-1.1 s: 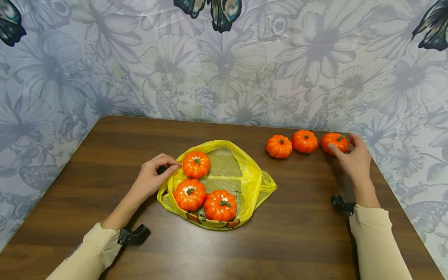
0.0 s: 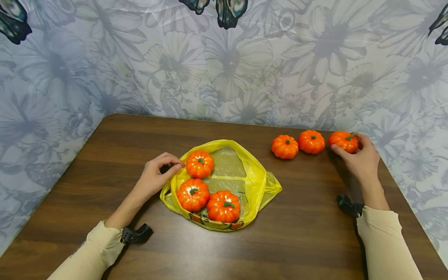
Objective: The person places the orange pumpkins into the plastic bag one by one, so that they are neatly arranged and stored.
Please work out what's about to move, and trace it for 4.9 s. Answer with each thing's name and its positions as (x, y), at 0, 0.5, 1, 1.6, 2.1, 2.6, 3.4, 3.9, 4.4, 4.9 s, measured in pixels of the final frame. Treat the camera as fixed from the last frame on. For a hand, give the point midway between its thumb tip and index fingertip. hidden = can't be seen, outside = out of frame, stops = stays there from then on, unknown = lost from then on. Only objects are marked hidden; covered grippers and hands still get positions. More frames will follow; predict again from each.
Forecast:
small orange pumpkin: (343, 142) (341, 135) (334, 129) (316, 130) (297, 136) (284, 143) (263, 156) (255, 160) (242, 163) (228, 170)
right hand: (347, 139) (344, 131) (336, 126) (316, 127) (296, 135) (283, 143) (261, 156) (252, 160) (239, 164) (224, 169)

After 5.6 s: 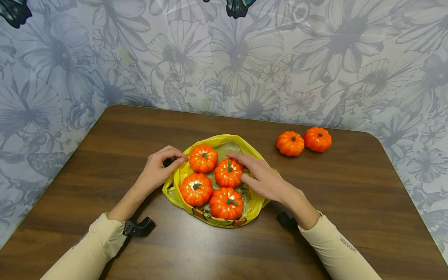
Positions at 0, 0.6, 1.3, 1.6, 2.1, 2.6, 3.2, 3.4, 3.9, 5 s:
right hand: (233, 165) (231, 169) (238, 158) (256, 143) (288, 127) (319, 121) (327, 126) (322, 131) (318, 136) (318, 127)

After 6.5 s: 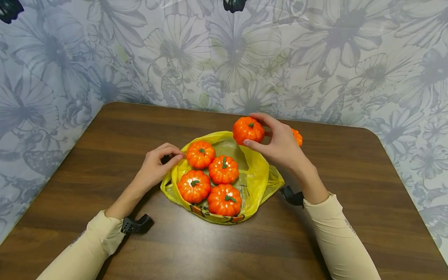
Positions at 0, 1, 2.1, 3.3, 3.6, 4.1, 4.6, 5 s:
small orange pumpkin: (249, 131) (231, 141) (227, 145) stops
right hand: (247, 130) (231, 137) (228, 140) (238, 134) (243, 132) (261, 128) (285, 127) (293, 131)

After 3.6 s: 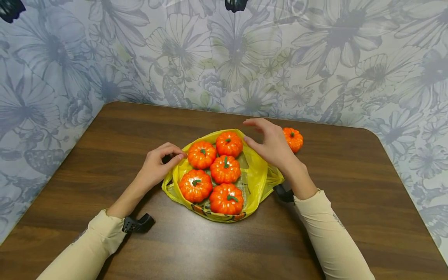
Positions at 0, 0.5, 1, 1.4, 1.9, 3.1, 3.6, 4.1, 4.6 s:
small orange pumpkin: (293, 139) (293, 139) (293, 139) (293, 139) (284, 132) (256, 134) (247, 145) (248, 150) (250, 155)
right hand: (244, 131) (262, 127) (285, 126) (293, 130) (287, 135) (264, 142) (255, 151) (254, 156) (253, 161)

